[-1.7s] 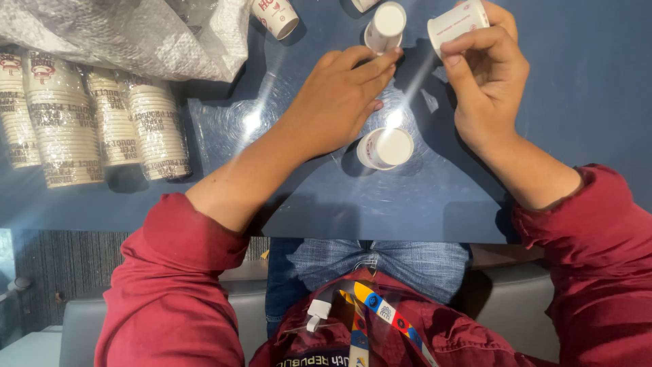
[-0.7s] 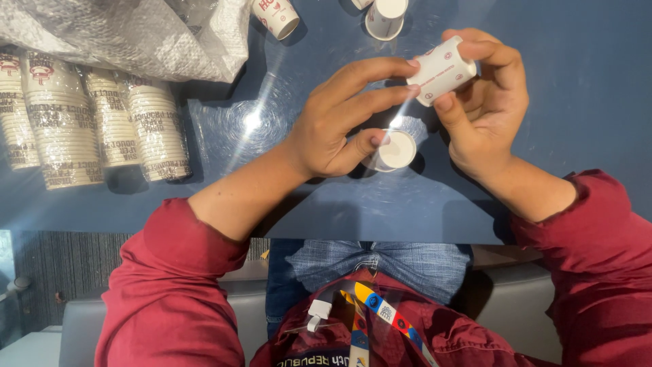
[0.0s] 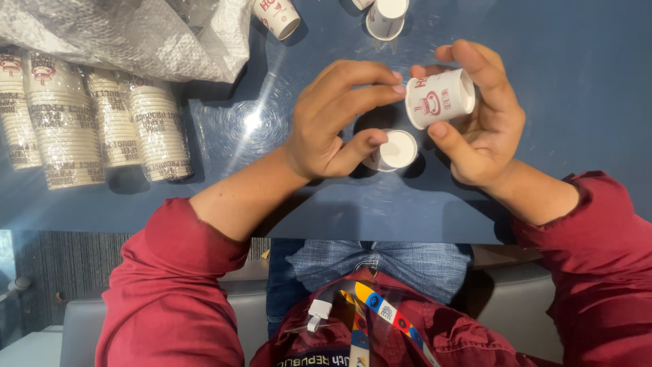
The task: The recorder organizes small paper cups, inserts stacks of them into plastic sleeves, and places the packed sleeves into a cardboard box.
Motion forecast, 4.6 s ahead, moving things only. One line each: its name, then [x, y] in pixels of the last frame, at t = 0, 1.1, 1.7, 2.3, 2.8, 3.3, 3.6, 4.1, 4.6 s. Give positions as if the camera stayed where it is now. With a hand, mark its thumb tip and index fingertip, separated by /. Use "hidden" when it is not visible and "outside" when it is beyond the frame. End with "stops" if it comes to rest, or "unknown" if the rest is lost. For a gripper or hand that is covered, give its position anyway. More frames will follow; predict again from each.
small white paper cup with red print: [440, 98] [412, 139] [404, 147] [397, 149] [392, 151] stops
small white paper cup with red print: [387, 16] [387, 16] [387, 16] [387, 16] [387, 16] [387, 16] [394, 14] [453, 42] [458, 94]
left hand: [389, 138]/[397, 92] [401, 149]/[404, 125] [393, 151]/[396, 133] [389, 148]/[387, 137] [393, 153]/[386, 141] [377, 66]/[363, 17] [373, 66]/[369, 11] [366, 176]/[405, 62] [372, 205]/[429, 112]
right hand: [430, 127]/[464, 45] [424, 155]/[432, 131] [423, 157]/[424, 141] [416, 159]/[416, 146] [421, 175]/[411, 149] [393, 105]/[423, 18] [390, 95]/[417, 5] [435, 88]/[483, 20] [442, 132]/[489, 74]

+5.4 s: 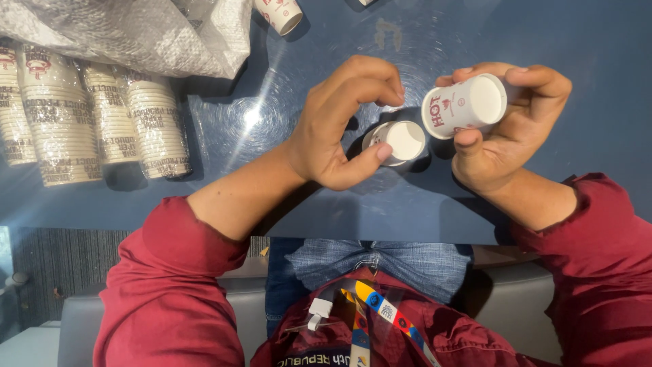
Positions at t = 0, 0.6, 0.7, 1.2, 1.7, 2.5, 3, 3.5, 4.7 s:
small white paper cup with red print: [465, 106] [440, 124] [434, 124] [421, 131] [408, 134] [401, 141] [399, 144] stops
small white paper cup with red print: [279, 13] [279, 13] [279, 13] [279, 13] [279, 13] [279, 13] [279, 13] [296, 12] [395, 77]
left hand: [388, 146]/[393, 98] [411, 152]/[424, 130] [409, 152]/[416, 129] [400, 141]/[402, 120] [392, 132]/[395, 118] [397, 136]/[381, 134] [401, 141]/[381, 141] [337, 38]/outside [385, 97]/[373, 73]
right hand: [458, 139]/[517, 75] [446, 155]/[475, 120] [445, 150]/[471, 120] [430, 147]/[459, 117] [419, 148]/[436, 121] [413, 148]/[423, 131] [411, 154]/[423, 141] [467, 85]/[457, 49] [452, 205]/[415, 122]

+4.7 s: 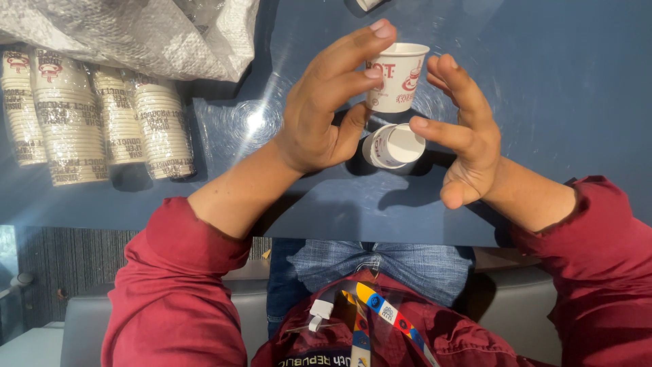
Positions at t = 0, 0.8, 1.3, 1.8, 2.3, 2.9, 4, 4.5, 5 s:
small white paper cup with red print: [395, 77] [401, 83] [407, 101] [408, 133] [415, 142] [407, 144] [395, 135] stops
small white paper cup with red print: [369, 3] [369, 3] [369, 3] [369, 3] [369, 3] [369, 3] [369, 3] [360, 5] [392, 52]
left hand: [386, 97]/[374, 74] [391, 114]/[394, 56] [387, 130]/[380, 80] [401, 155]/[394, 99] [399, 158]/[422, 123] [390, 153]/[399, 134] [370, 114]/[371, 59] [380, 68]/outside [386, 76]/[381, 14]
right hand: [452, 205]/[416, 122] [467, 215]/[432, 90] [439, 217]/[467, 120] [425, 159]/[434, 148] [415, 159]/[445, 146] [412, 156]/[435, 137] [414, 174]/[419, 58] [453, 68]/[426, 17] [455, 67]/[437, 21]

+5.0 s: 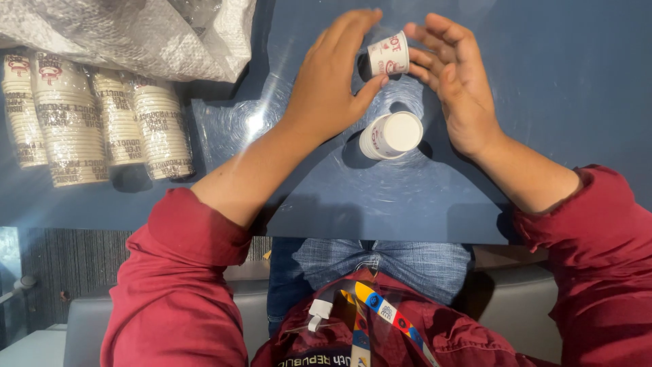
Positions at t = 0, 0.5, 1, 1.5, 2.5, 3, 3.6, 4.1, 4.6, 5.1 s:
small white paper cup with red print: [388, 55] [402, 57] [418, 123] [429, 142] [412, 125] [422, 135] [406, 130] [402, 132] [397, 136] [393, 139]
left hand: [383, 78]/[376, 17] [389, 82]/[380, 41] [383, 133]/[376, 130] [416, 182]/[406, 148] [377, 134]/[400, 137] [401, 150]/[401, 151] [389, 133]/[400, 122] [384, 136]/[392, 124] [384, 147]/[382, 135] [404, 178]/[392, 137]
right hand: [450, 69]/[433, 24] [437, 124]/[423, 77] [427, 202]/[443, 138] [412, 220]/[420, 152] [425, 181]/[440, 128] [430, 146]/[457, 133] [413, 154]/[442, 118] [409, 151]/[438, 120] [407, 149]/[425, 136] [402, 172]/[419, 136]

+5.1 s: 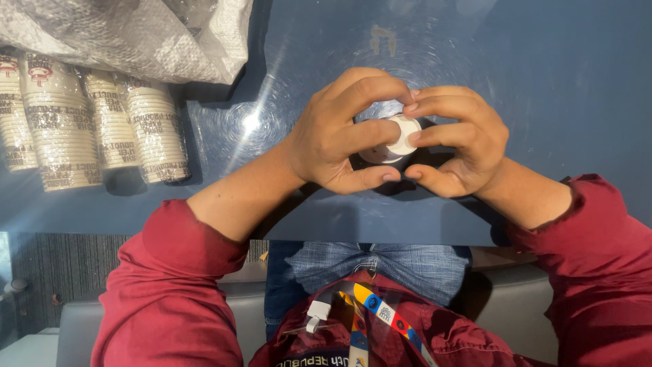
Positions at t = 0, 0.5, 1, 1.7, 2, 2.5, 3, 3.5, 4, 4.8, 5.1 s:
small white paper cup with red print: hidden [488, 0] [503, 1] [424, 25] [452, 16] [462, 45] [464, 99] [429, 110] [430, 133] [422, 134] [418, 132]
small white paper cup with red print: hidden hidden hidden [375, 56] [324, 19] stops
left hand: [405, 178]/[392, 136] [352, 131]/[368, 70] [351, 97]/[362, 56] [374, 79]/[359, 33] [331, 37]/outside [380, 155]/[409, 64] [389, 218]/[427, 119] [410, 157]/[407, 84] [398, 164]/[416, 98] [403, 151]/[427, 114] [402, 145]/[422, 111]
right hand: [402, 171]/[419, 135] [496, 30]/outside [497, 9]/[511, 0] [434, 92]/[426, 43] [444, 84]/[453, 29] [429, 146]/[472, 72] [439, 165]/[482, 123] [425, 147]/[429, 141] [438, 153]/[473, 114] [419, 161]/[452, 109] [424, 160]/[446, 110]

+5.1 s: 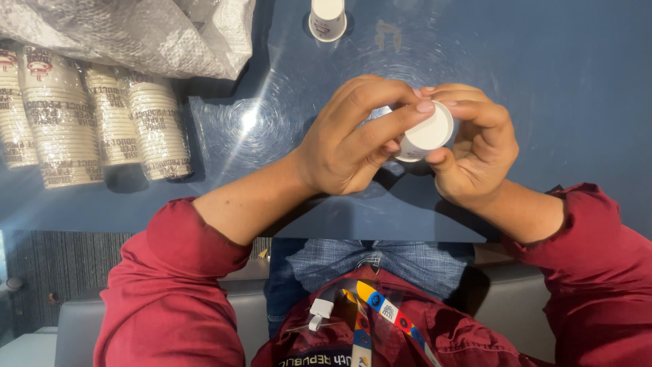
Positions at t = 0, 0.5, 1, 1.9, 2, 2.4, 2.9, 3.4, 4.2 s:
small white paper cup with red print: [422, 129] [413, 132] [410, 138] [404, 148] [396, 147] [396, 147] [396, 147] [396, 147] hidden
small white paper cup with red print: [328, 16] [328, 16] [328, 16] [328, 16] [328, 16] [331, 17] [390, 39] [391, 81] [419, 141]
left hand: [405, 143]/[427, 109] [398, 134]/[413, 112] [400, 136]/[406, 122] [386, 139]/[409, 128] [357, 93]/[378, 66] [340, 52]/outside [381, 63]/[381, 21] [369, 105]/[365, 50] [399, 162]/[419, 122]
right hand: [427, 158]/[450, 108] [417, 160]/[445, 113] [416, 161]/[442, 121] [414, 179]/[434, 123] [446, 160]/[455, 86] [439, 102]/[413, 46] [487, 156]/[431, 51] [463, 192]/[432, 101] [412, 170]/[451, 140]

